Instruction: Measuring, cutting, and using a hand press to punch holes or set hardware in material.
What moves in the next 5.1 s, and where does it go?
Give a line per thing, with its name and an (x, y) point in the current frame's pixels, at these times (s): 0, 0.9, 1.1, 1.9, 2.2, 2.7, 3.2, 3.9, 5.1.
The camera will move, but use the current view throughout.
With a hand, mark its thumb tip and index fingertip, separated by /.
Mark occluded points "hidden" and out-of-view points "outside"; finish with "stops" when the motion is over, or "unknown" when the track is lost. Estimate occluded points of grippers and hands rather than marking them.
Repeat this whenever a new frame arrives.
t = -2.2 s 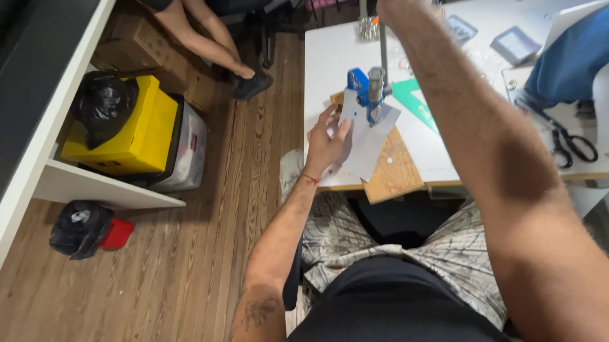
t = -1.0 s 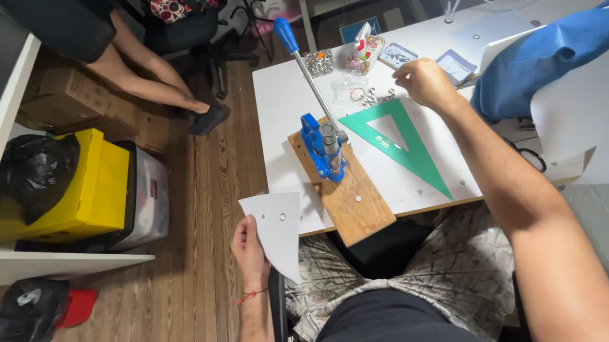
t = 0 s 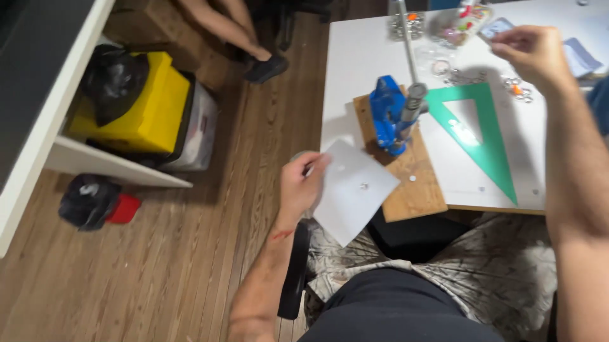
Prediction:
white sheet with punched holes: (350, 190) (430, 251) (440, 248) (415, 237) (413, 234) (405, 228) (404, 213) (392, 170) (393, 164)
small metal eyelet: (493, 43) hidden hidden (426, 215) (420, 212) (413, 209) (411, 189) (400, 140) hidden
left hand: (326, 158)/(327, 160) (463, 239)/(450, 217) (464, 235)/(452, 214) (421, 219)/(425, 195) (417, 215)/(419, 189) (407, 213)/(409, 187) (411, 186)/(404, 185) (385, 133)/(373, 128) (399, 148)/(386, 138)
right hand: (491, 48)/(495, 40) (460, 229)/(449, 224) (473, 224)/(448, 220) (429, 216)/(428, 205) (421, 217)/(422, 203) (412, 212)/(417, 199) (414, 194)/(415, 181) (402, 139)/(407, 129) (533, 108)/(540, 97)

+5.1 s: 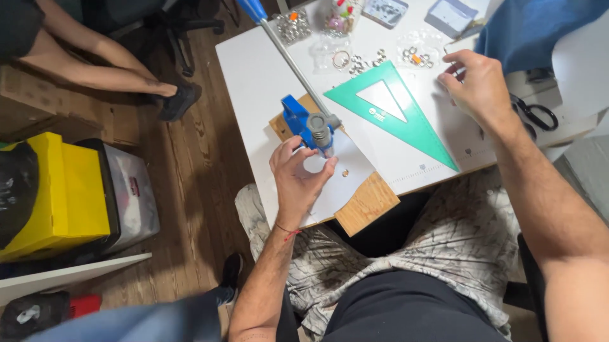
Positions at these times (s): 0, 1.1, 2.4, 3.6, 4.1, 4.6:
white sheet with punched holes: (335, 181) (338, 184) (326, 201) (327, 203) (343, 197) (353, 201)
metal press lever with blue grip: (283, 52) (283, 52) (283, 52) (283, 52) (300, 72) (314, 94)
left hand: (335, 162)/(318, 158) (339, 158)/(323, 151) (331, 169)/(323, 158) (329, 179)/(325, 170) (338, 183)/(337, 167) (335, 181)/(335, 172)
right hand: (440, 75)/(442, 61) (458, 164)/(458, 162) (334, 159)/(340, 150) (352, 107)/(351, 108) (314, 12)/(313, 33) unknown

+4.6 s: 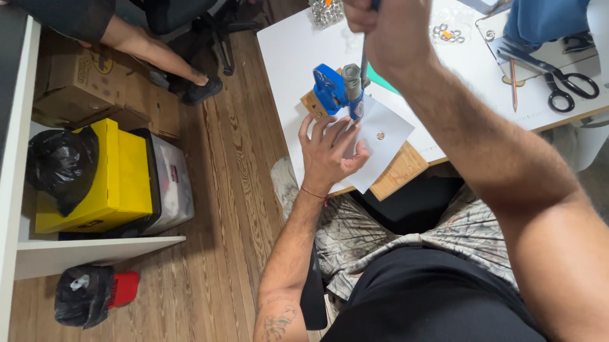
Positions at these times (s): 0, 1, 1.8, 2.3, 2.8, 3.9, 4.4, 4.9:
white sheet with punched holes: (373, 142) (354, 124) (354, 124) (356, 153) (333, 210) (449, 159) (441, 143) (438, 197)
metal press lever with blue grip: (341, 41) (382, 77) (386, 70) (342, 45) (315, 29) (319, 43) stops
small metal eyelet: hidden hidden hidden (342, 118) (331, 156) (399, 179) (407, 179) (335, 119)
left hand: (357, 140)/(357, 128) (318, 44)/(326, 78) (311, 52)/(319, 52) (324, 138)/(318, 125) (317, 172)/(322, 162) (383, 179)/(390, 171) (397, 181)/(392, 198) (428, 213)/(417, 200)

